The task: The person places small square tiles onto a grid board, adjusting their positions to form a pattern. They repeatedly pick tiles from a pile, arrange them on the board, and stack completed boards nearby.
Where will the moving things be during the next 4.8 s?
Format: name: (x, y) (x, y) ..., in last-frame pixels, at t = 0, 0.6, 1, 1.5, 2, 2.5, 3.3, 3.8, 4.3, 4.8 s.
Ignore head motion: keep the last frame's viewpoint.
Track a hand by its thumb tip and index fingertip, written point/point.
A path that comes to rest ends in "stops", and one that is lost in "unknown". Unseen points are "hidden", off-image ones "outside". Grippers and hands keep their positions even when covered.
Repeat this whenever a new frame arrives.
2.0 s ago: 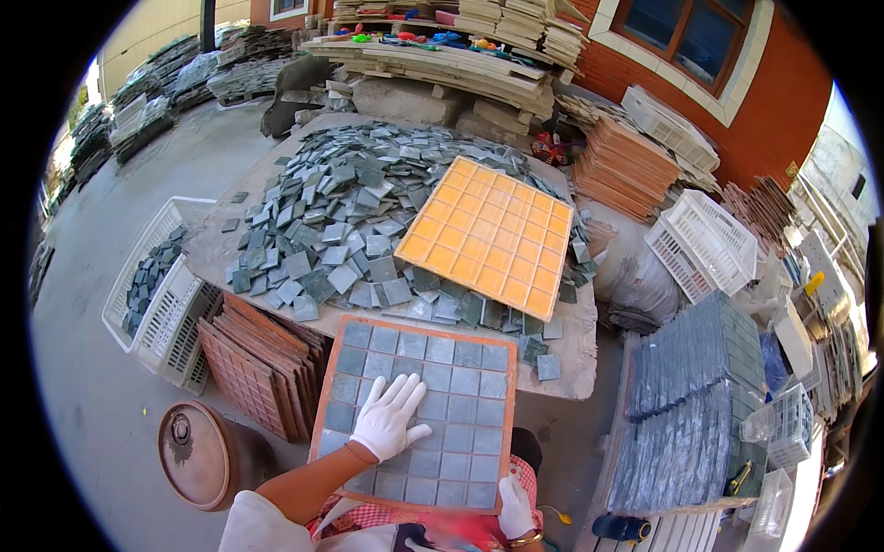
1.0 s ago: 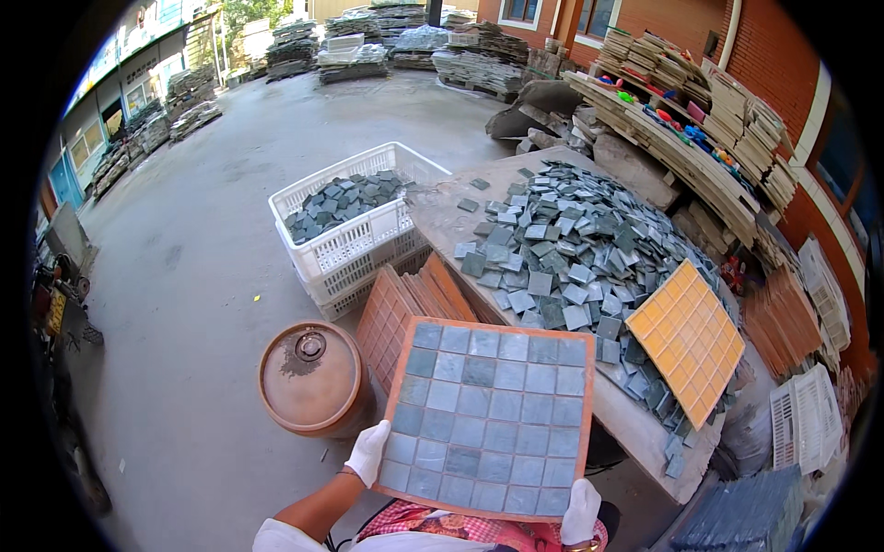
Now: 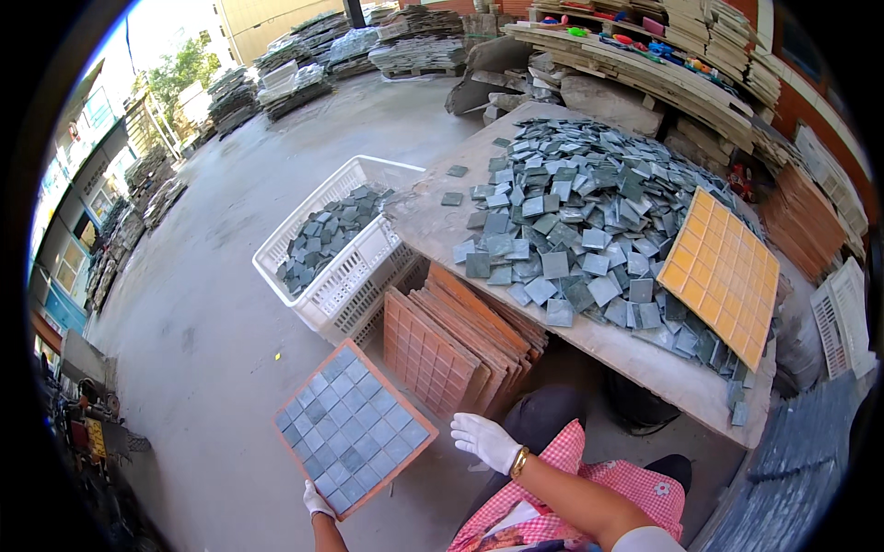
orange grid board filled with tiles: (354, 428) (381, 412) stops
yellow grid board: (722, 276) (724, 272) (725, 307) (631, 454) (631, 424) stops
bunch of gray-green square tiles: hidden hidden hidden hidden hidden (666, 319) (674, 354) (671, 354) (687, 351) (691, 354)
left hand: (303, 476)/(315, 473) (282, 431)/(280, 425) (433, 394)/(454, 386) (536, 457)/(544, 442) (557, 398)/(545, 378) (622, 283)/(614, 257) (653, 303)/(643, 283) (679, 290)/(672, 265) (695, 301)/(691, 274) (695, 317)/(696, 309)
right hand: (464, 416)/(453, 416) (727, 320)/(700, 312) (709, 381)/(709, 384) (651, 551)/(652, 537) (682, 489)/(684, 485) (731, 327)/(744, 320) (717, 324)/(737, 301) (733, 297)/(742, 289) (730, 296)/(734, 285) (733, 318)/(720, 301)

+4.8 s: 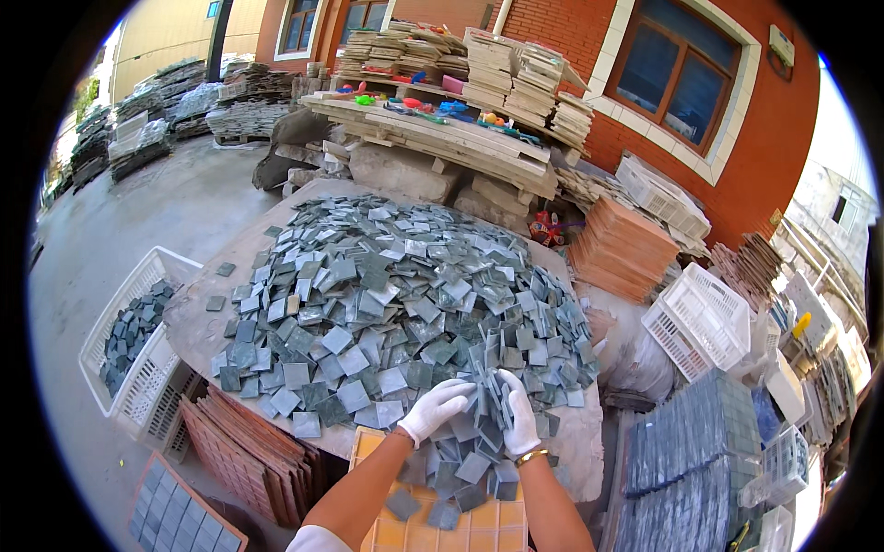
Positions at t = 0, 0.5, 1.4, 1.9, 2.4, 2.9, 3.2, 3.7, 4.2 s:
bunch of gray-green square tiles: (472, 435) (457, 486) (441, 515) (438, 503) (437, 504) (433, 510) (431, 511) (433, 517) (434, 507)
dark green square tile: hidden hidden hidden hidden hidden hidden hidden (488, 499) outside
left hand: (464, 400)/(472, 386) (449, 529)/(441, 500) (390, 545)/(396, 516) (441, 456)/(441, 421) outside/(421, 525) (420, 502)/(418, 468) (420, 543)/(415, 514) outside/(364, 528) outside/(488, 549)
right hand: (515, 391)/(501, 372) (447, 543)/(459, 496) outside/(454, 533) (444, 448)/(449, 418) outside/(442, 530) (447, 512)/(449, 485) (436, 474)/(457, 463) (489, 515)/(497, 485) outside

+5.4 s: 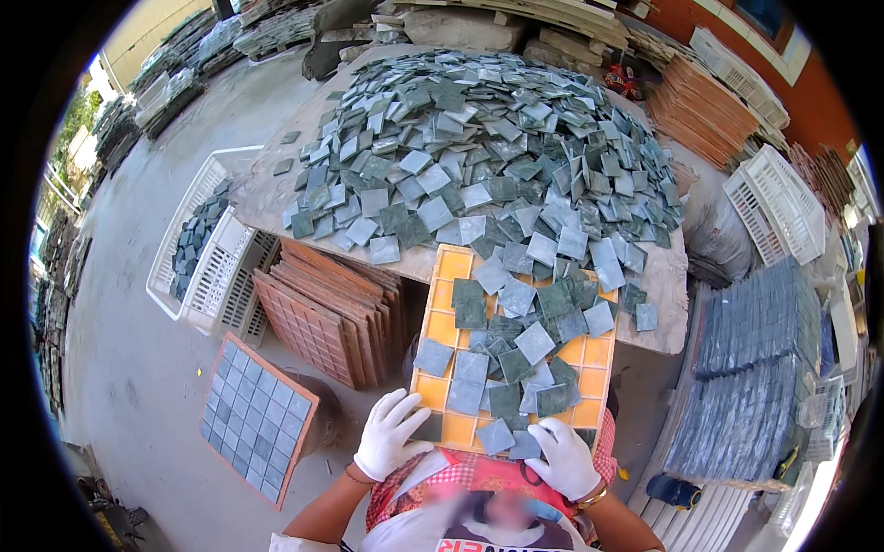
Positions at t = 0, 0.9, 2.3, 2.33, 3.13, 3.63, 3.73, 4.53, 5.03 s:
gray-green square tile: hidden hidden hidden hidden (456, 428) (470, 422) (467, 431) (466, 437) (155, 226)
left hand: (428, 449)/(426, 410) (489, 462)/(479, 426) (447, 429)/(454, 409) (448, 428)/(454, 410) (445, 404)/(443, 398) (461, 449)/(433, 392) (479, 455)/(453, 399) (463, 436)/(467, 422) (265, 282)/(277, 271)
right hand: (528, 464)/(532, 429) (513, 448)/(508, 420) (492, 441)/(494, 423) (492, 444)/(495, 426) (463, 445)/(463, 409) (474, 418)/(474, 408) (476, 423)/(473, 404) (481, 433)/(477, 408) (529, 427)/(529, 406)

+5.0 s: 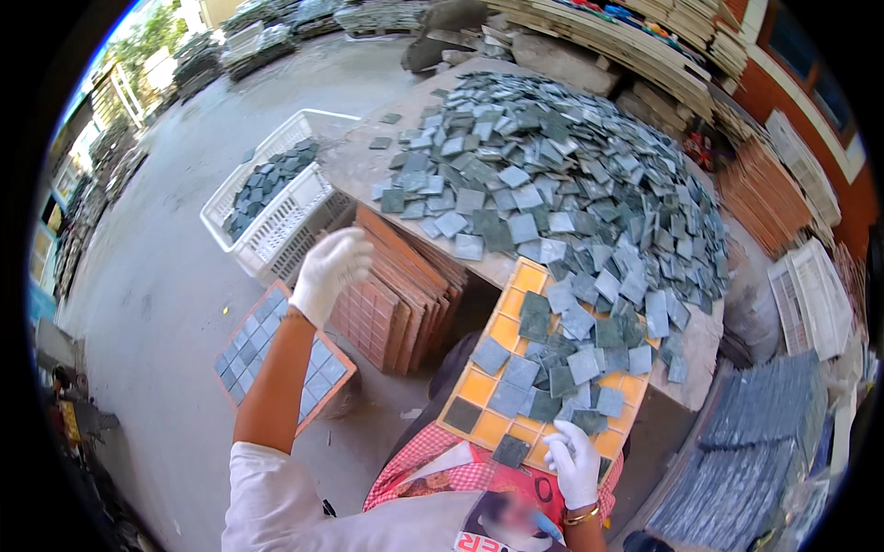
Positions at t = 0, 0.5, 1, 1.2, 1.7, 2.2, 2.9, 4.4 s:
left hand: (347, 243)/(357, 237) (482, 457)/(498, 433) (473, 445)/(489, 416) (476, 446)/(490, 417) (478, 448)/(500, 432) (484, 450)/(500, 431) (492, 416)/(507, 385) (524, 435)/(529, 422)
right hand: (551, 443)/(555, 425) (503, 470)/(515, 440) (551, 478)/(571, 448) (548, 474)/(566, 447) (521, 447)/(529, 425) (527, 454)/(544, 428) (532, 472)/(548, 442) (575, 451)/(579, 440)

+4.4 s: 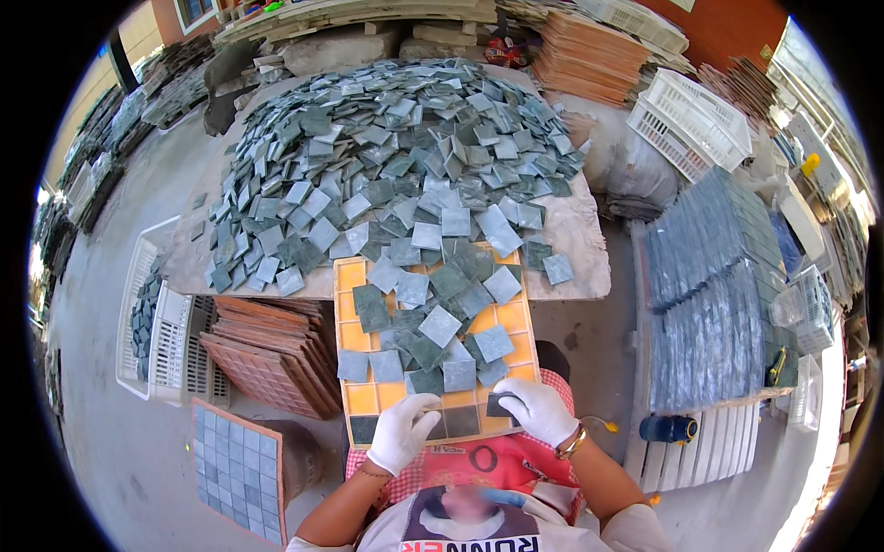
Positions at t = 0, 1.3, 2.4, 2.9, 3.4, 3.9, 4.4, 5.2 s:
dark green square tile: hidden (493, 340) (488, 374) (521, 326) (509, 318) stops
green square tile: hidden hidden (481, 343) (481, 343) (481, 343) (485, 344) (489, 381) (472, 384)
left hand: (437, 415)/(436, 400) (432, 441)/(428, 404) (443, 444)/(436, 406) (444, 445)/(435, 407) (448, 446)/(439, 408) (455, 447)/(449, 408) (443, 442)/(435, 403) (441, 410)/(430, 365)
right hand: (499, 403)/(497, 390) (504, 351)/(486, 323) (491, 385)/(489, 357) (531, 316)/(526, 308) (516, 322)/(511, 304) (495, 362)/(485, 323) (496, 400)/(491, 370) (483, 401)/(477, 376)

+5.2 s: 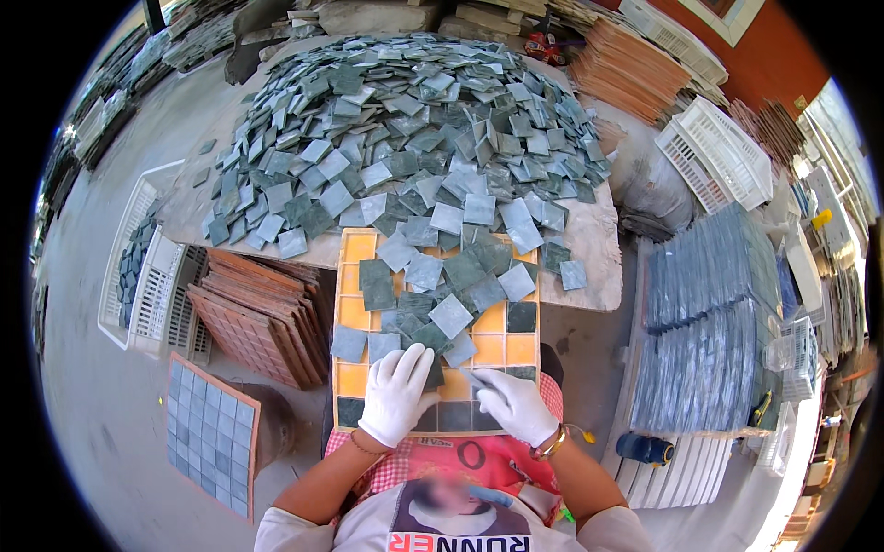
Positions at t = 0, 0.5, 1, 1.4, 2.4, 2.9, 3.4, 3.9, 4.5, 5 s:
bunch of gray-green square tiles: (439, 304) (439, 304) (441, 295) (435, 273) stops
light blue-gray square tile: hidden hidden hidden hidden (349, 343) (349, 343) (351, 345) (358, 376) (359, 371) (365, 381)
gray-green square tile: hidden hidden hidden hidden hidden (369, 329) (372, 328) (386, 333) (367, 335) (360, 347)
left hand: (433, 401)/(430, 353) (418, 344)/(415, 328) (426, 380)/(414, 331) (401, 289)/(393, 253) (396, 406)/(405, 366) (350, 381)/(345, 363) (357, 367)/(347, 333) (364, 395)/(352, 358) (356, 380)/(354, 361) (360, 394)/(350, 362)
right hand: (478, 397)/(476, 370) (463, 386)/(462, 371) (446, 385)/(440, 357) (459, 269)/(459, 232) (424, 404)/(429, 374) (407, 404)/(401, 372) (395, 368)/(384, 340) (399, 324)/(392, 312) (381, 329)/(375, 316) (374, 350)/(368, 331)

